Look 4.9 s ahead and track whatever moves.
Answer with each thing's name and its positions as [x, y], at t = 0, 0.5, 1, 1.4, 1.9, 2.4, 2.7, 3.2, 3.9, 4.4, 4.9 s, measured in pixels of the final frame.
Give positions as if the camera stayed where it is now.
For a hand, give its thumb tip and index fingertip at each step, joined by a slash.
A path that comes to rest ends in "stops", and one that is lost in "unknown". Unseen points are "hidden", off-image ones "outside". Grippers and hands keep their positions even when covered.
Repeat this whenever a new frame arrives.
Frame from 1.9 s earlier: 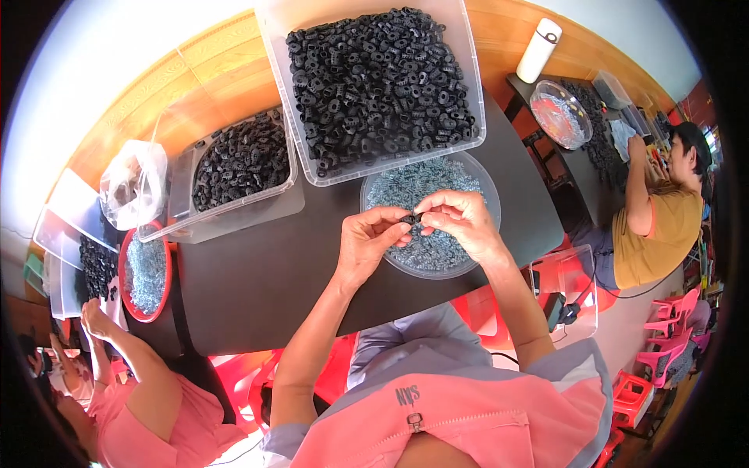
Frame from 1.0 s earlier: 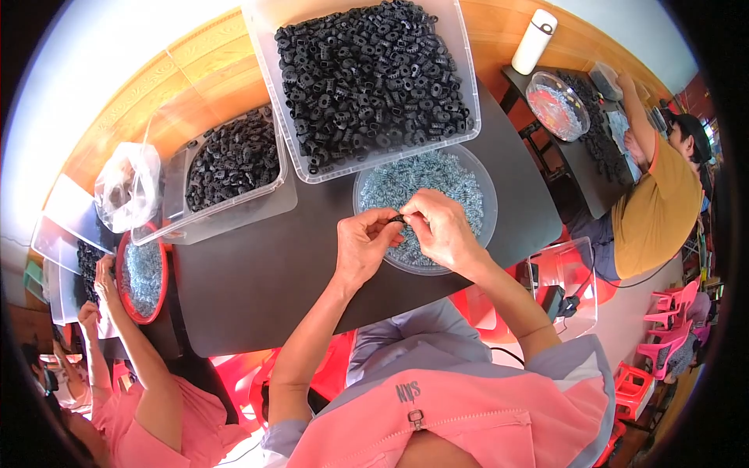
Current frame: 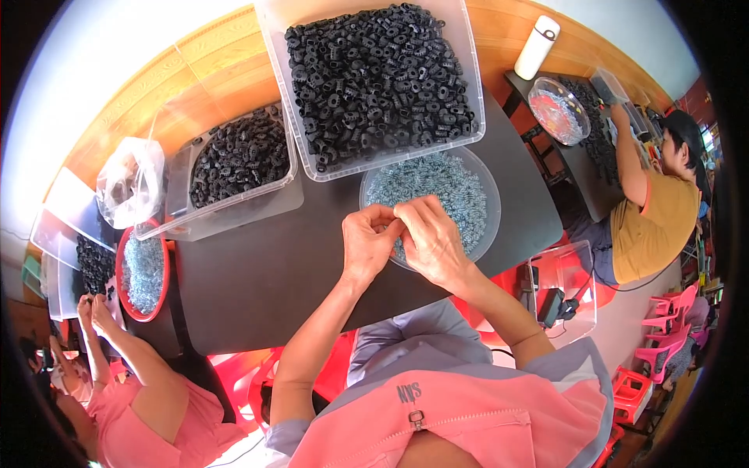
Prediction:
black plastic cord lock housing: [402, 213] [403, 210] [401, 214] [278, 156] hidden hidden hidden hidden hidden hidden hidden
black plastic cord lock housing: hidden hidden hidden hidden [451, 121] [434, 158] [412, 213] [400, 205] [399, 207] [403, 209] [406, 212]
left hand: [400, 219]/[400, 218] [402, 214]/[402, 213] [403, 219]/[402, 220] [279, 164]/[273, 150] [348, 187]/[348, 164] [393, 207]/[390, 187] [411, 218]/[410, 203] [400, 209]/[401, 201] [398, 211]/[401, 202] [403, 213]/[405, 203] [405, 217]/[407, 206]
right hand: [409, 230]/[400, 210] [404, 227]/[408, 198] [403, 230]/[408, 213] [435, 199]/[443, 188] [448, 125]/[457, 115] [433, 171]/[435, 151] [415, 220]/[417, 197] [448, 219]/[448, 213] [430, 219]/[432, 215] [438, 213]/[437, 204] [440, 211]/[435, 204]

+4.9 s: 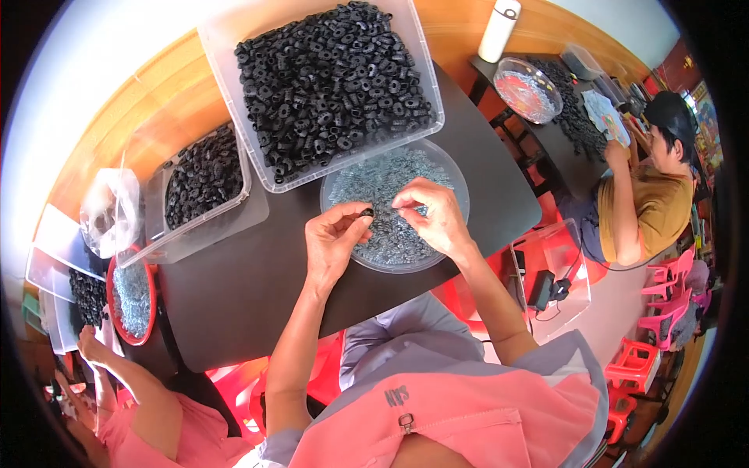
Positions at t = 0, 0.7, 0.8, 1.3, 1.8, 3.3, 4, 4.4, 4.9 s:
small metal spring: [393, 209] [389, 202] [384, 207] [375, 216] hidden hidden hidden hidden hidden
right hand: [404, 207]/[397, 201] [395, 202]/[392, 203] [393, 206]/[387, 202] [380, 218]/[383, 209] [394, 127]/[397, 121] [373, 65]/[369, 51] [393, 120]/[389, 107] [390, 118]/[390, 109] [411, 135]/[409, 131]

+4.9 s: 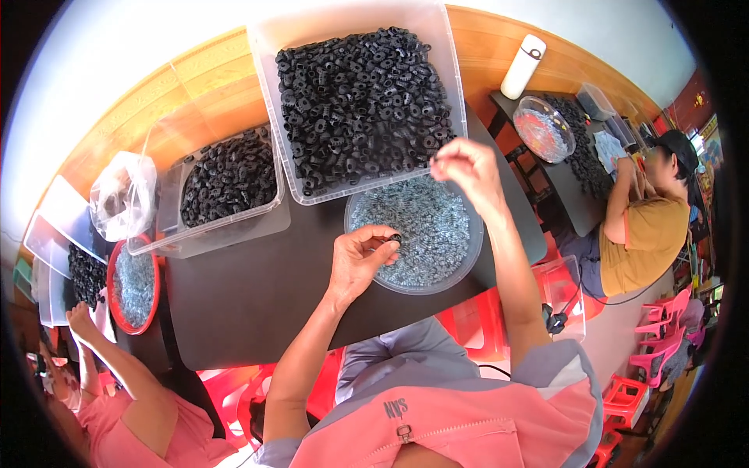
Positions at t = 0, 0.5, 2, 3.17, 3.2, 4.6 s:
black plastic cord lock plunger: [433, 163] [401, 231] [405, 241] hidden hidden hidden
left hand: [395, 244]/[396, 235] [392, 243]/[396, 231] [397, 247]/[402, 239] [386, 242]/[386, 239] [386, 242]/[386, 239] [374, 223]/[375, 208]
right hand: [438, 165]/[437, 161] [407, 236]/[399, 227] [411, 238]/[410, 233] [392, 250]/[387, 238] [391, 250]/[386, 237] [429, 171]/[431, 163]

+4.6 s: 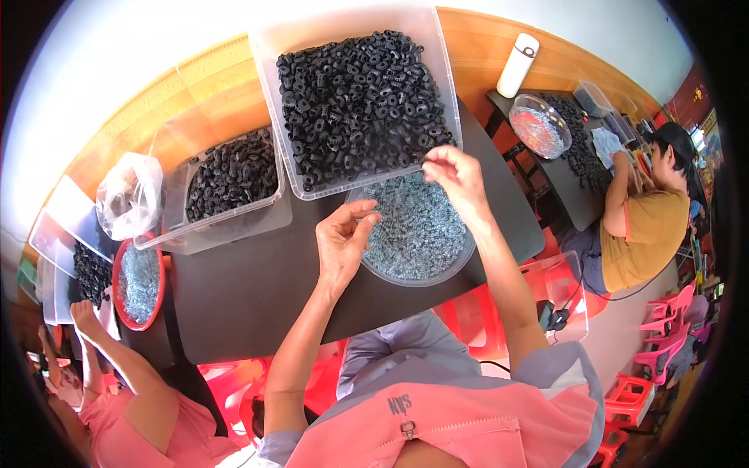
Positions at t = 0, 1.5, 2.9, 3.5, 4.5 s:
black plastic cord lock housing: [423, 160] [387, 233] [396, 237] [397, 239] [391, 231]
left hand: [372, 217]/[373, 203] [386, 237]/[383, 235] [397, 245]/[393, 237] [396, 246]/[393, 238] [390, 236]/[390, 229]
right hand: [425, 167]/[427, 159] [417, 235]/[418, 229] [401, 234]/[398, 231] [422, 139]/[417, 132] [409, 211]/[403, 205]

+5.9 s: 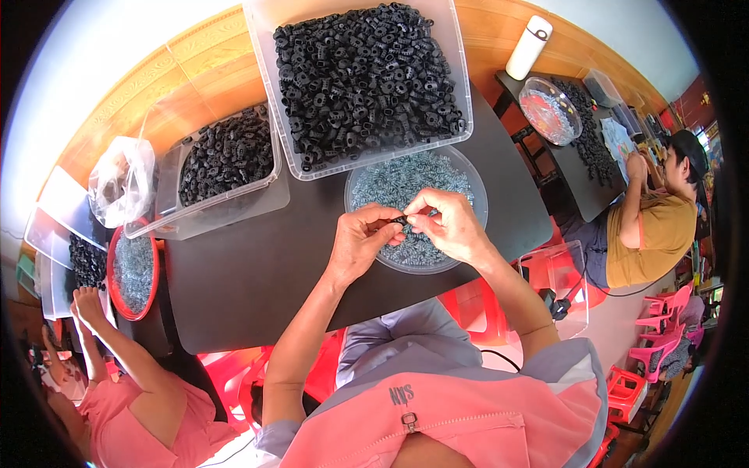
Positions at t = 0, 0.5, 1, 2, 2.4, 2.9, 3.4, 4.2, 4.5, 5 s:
black plastic cord lock housing: [397, 220] [390, 218] [392, 216] [394, 211] [392, 217] [386, 209] hidden hidden hidden hidden
black plastic cord lock housing: hidden hidden hidden hidden hidden hidden hidden [410, 140] [406, 189] [384, 196]
left hand: [398, 225]/[403, 215] [392, 222]/[395, 215] [391, 223]/[390, 216] [394, 220]/[393, 214] [391, 224]/[391, 220] [386, 215]/[383, 211] [220, 148]/[194, 118] [384, 204]/[386, 191] [390, 203]/[385, 184] [381, 200]/[383, 192]
right hand: [411, 216]/[411, 213] [406, 214]/[405, 212] [399, 230]/[393, 207] [396, 231]/[398, 202] [395, 231]/[398, 210] [403, 217]/[408, 189] [441, 197]/[441, 193] [411, 148]/[413, 134] [406, 195]/[408, 179] [434, 199]/[429, 193]

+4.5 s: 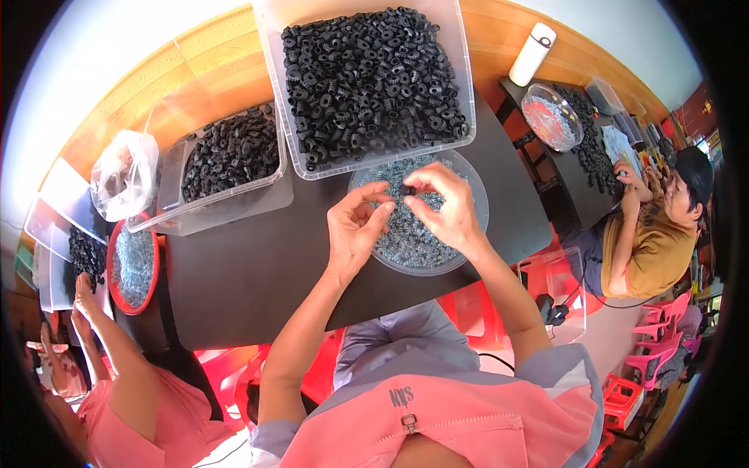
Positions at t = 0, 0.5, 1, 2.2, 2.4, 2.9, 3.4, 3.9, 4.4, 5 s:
black plastic cord lock housing: [408, 191] [386, 198] [386, 198] [398, 214] stops
black plastic cord lock plunger: hidden hidden hidden hidden hidden hidden hidden hidden [452, 109] [420, 204]
left hand: [392, 204]/[388, 185] [384, 201]/[386, 194] [383, 202]/[384, 193] [399, 219]/[398, 209] stops
right hand: [409, 197]/[410, 181] [435, 202]/[431, 196] [421, 202]/[419, 197] [412, 211]/[408, 203] [413, 213]/[410, 208] [435, 128]/[432, 121] [434, 126]/[434, 119] [432, 123]/[434, 120] [456, 109]/[455, 104] [426, 201]/[420, 198]

